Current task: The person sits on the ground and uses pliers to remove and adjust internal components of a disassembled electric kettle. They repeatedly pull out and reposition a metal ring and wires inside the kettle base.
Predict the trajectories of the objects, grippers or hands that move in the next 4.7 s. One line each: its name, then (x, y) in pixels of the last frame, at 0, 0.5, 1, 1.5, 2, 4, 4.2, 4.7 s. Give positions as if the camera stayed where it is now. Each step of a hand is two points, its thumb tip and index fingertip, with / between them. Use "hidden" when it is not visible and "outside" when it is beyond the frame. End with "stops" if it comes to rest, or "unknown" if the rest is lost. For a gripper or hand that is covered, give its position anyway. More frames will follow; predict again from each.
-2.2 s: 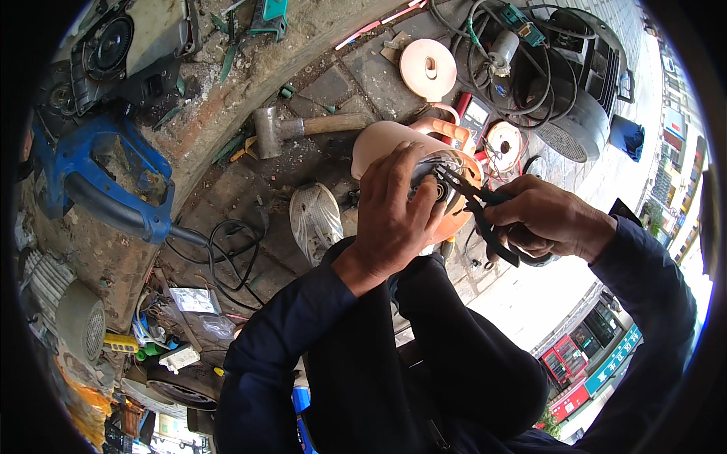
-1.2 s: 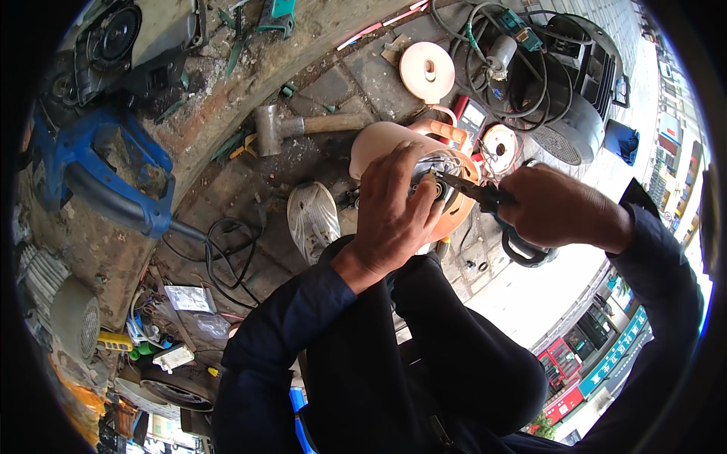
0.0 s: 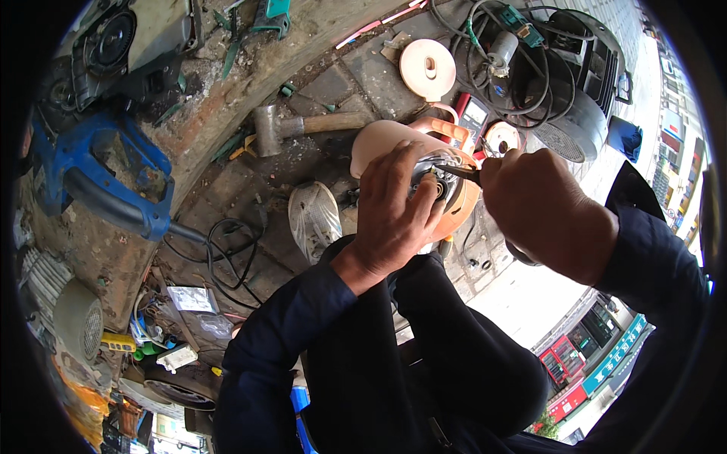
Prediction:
needle-nose pliers with teal handles: (470, 174) (477, 197) (474, 196) (471, 177) (478, 195) (473, 195) (473, 195) (468, 169)
right hand: (514, 205)/(514, 191) (493, 212)/(502, 231) (487, 209)/(495, 227) (509, 210)/(512, 199) (494, 216)/(501, 224) (486, 214)/(490, 227) (487, 213)/(491, 226) (512, 201)/(512, 188)

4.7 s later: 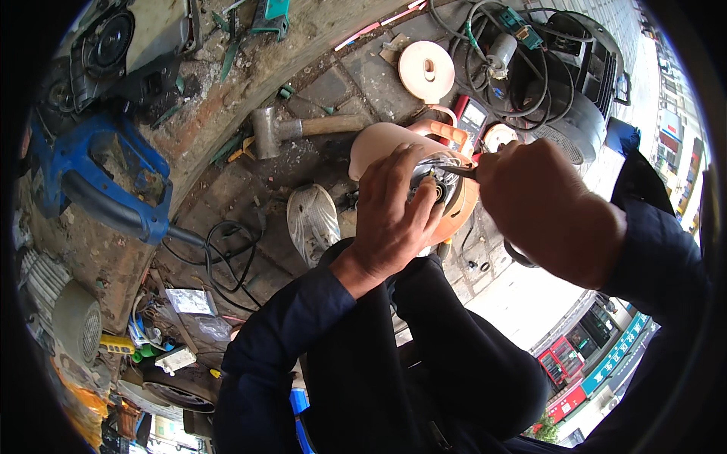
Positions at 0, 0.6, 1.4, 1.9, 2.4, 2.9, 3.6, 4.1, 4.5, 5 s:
needle-nose pliers with teal handles: (467, 173) (474, 199) (476, 195) (475, 196) (474, 196) (472, 194) (486, 186) (511, 234) (470, 244) (462, 250)
black round kettle coupler: (436, 191) (437, 190) (438, 190) (437, 191) (438, 191) (437, 191) (437, 191) (430, 193) (419, 189) (411, 185)
left hand: (432, 201)/(431, 181) (431, 201)/(431, 182) (432, 201)/(432, 181) (431, 201)/(432, 181) (431, 201)/(432, 181) (432, 201)/(431, 181) (433, 202)/(431, 181) (429, 201)/(427, 180) (416, 198)/(419, 179) (407, 195)/(412, 175)
right hand: (511, 204)/(511, 191) (493, 216)/(501, 233) (492, 211)/(498, 225) (491, 212)/(497, 226) (489, 213)/(492, 224) (486, 214)/(495, 230) (522, 202)/(520, 184) (513, 256)/(519, 251) (462, 254)/(468, 254) (455, 255)/(457, 257)

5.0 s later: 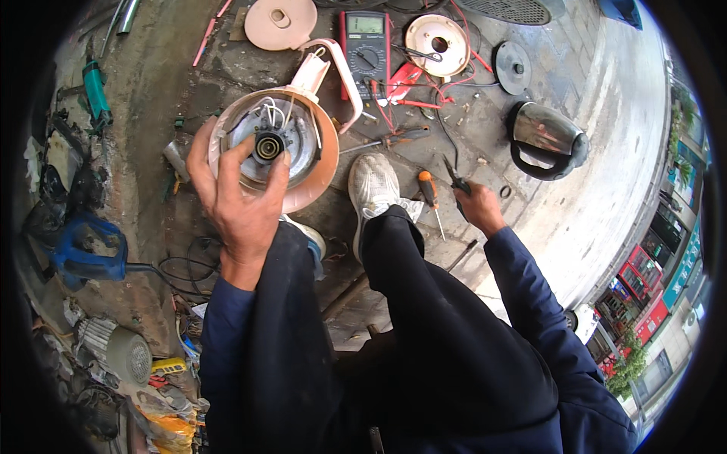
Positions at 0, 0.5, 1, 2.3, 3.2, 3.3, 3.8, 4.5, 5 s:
black round kettle coupler: (268, 148) (257, 150) (197, 213) (324, 220) (320, 210) (319, 210) (370, 186) (464, 141) (464, 141)
black round kettle coupler: hidden hidden hidden hidden hidden hidden hidden (252, 242) (278, 172)
left hand: (279, 157)/(253, 140) (286, 168)/(256, 145) (258, 225)/(211, 204) (332, 232)/(325, 210) (300, 180)/(297, 165) (301, 178)/(298, 163) (305, 206)/(294, 182) (270, 253)/(233, 221) (287, 192)/(257, 154)
right hand: (455, 190)/(462, 191) (451, 199)/(459, 198) (451, 199)/(453, 199) (343, 209)/(345, 196) (340, 215)/(333, 192) (337, 216)/(328, 195) (384, 194)/(377, 168) (471, 137)/(481, 118) (312, 184)/(316, 162)

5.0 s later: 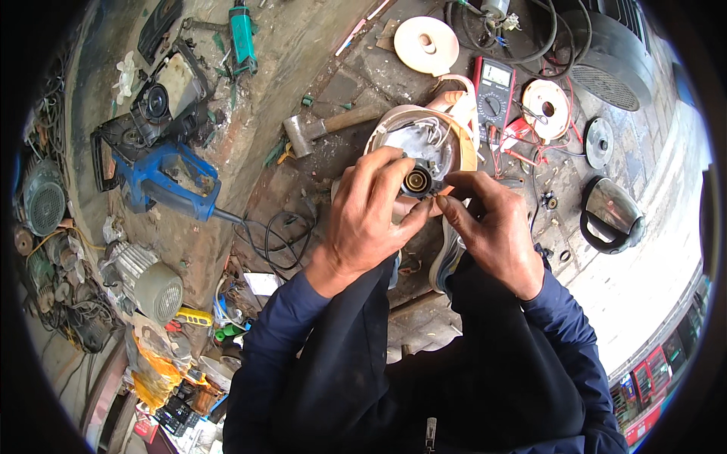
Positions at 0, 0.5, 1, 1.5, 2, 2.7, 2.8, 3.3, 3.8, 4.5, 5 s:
black round kettle coupler: (417, 180) (415, 183) (415, 185) (409, 174) (413, 166) (416, 163) stops
left hand: (414, 199)/(410, 159) (413, 205)/(401, 163) (412, 206)/(406, 163) (411, 190)/(397, 162) (416, 180)/(402, 159) (419, 176)/(404, 157) (419, 176)/(404, 156) (424, 176)/(406, 158) stops
right hand: (444, 200)/(449, 182) (432, 191)/(434, 187) (436, 187)/(434, 180) (483, 166)/(477, 155) (475, 167)/(476, 157) stops

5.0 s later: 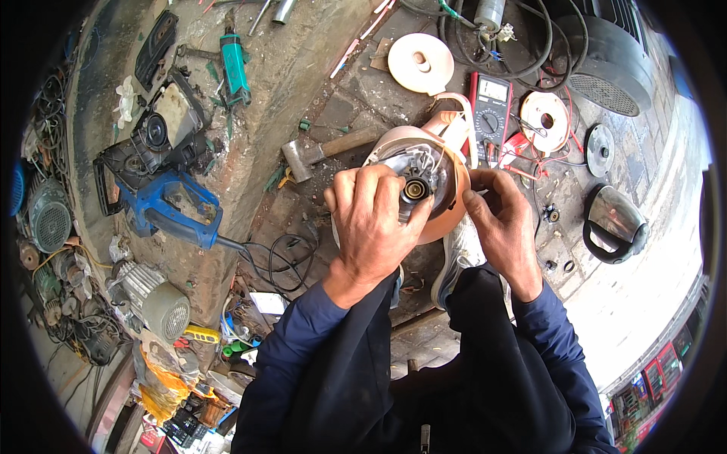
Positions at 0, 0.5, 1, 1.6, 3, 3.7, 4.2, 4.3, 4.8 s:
right hand: (467, 194)/(468, 179) (468, 194)/(468, 179) (467, 195)/(467, 179) (466, 195)/(466, 179) (463, 195)/(463, 182) (466, 189)/(465, 170) (444, 180)/(434, 154) (441, 180)/(430, 152) (434, 182)/(430, 163)

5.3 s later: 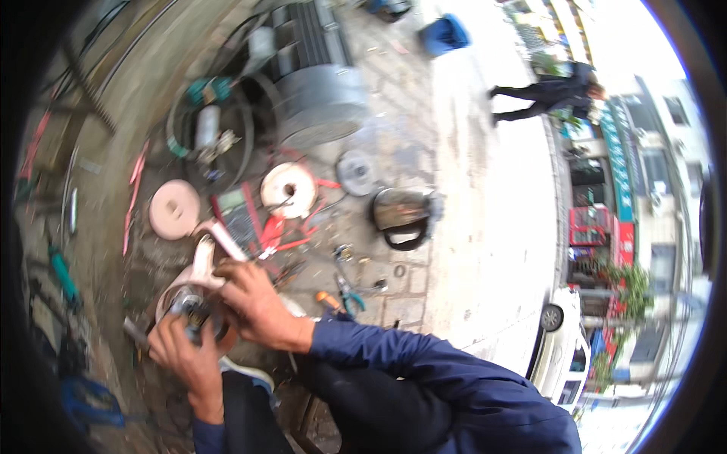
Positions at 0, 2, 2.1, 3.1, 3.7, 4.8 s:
left hand: (203, 326)/(183, 319) (192, 336)/(176, 322) (192, 336)/(176, 322) (209, 334)/(190, 324) (207, 338)/(193, 331) (251, 350)/(266, 354)
right hand: (227, 307)/(215, 288) (349, 285)/(352, 283) (347, 281)/(350, 280) (335, 262)/(340, 262) (334, 264)/(342, 262) (269, 351)/(258, 347)

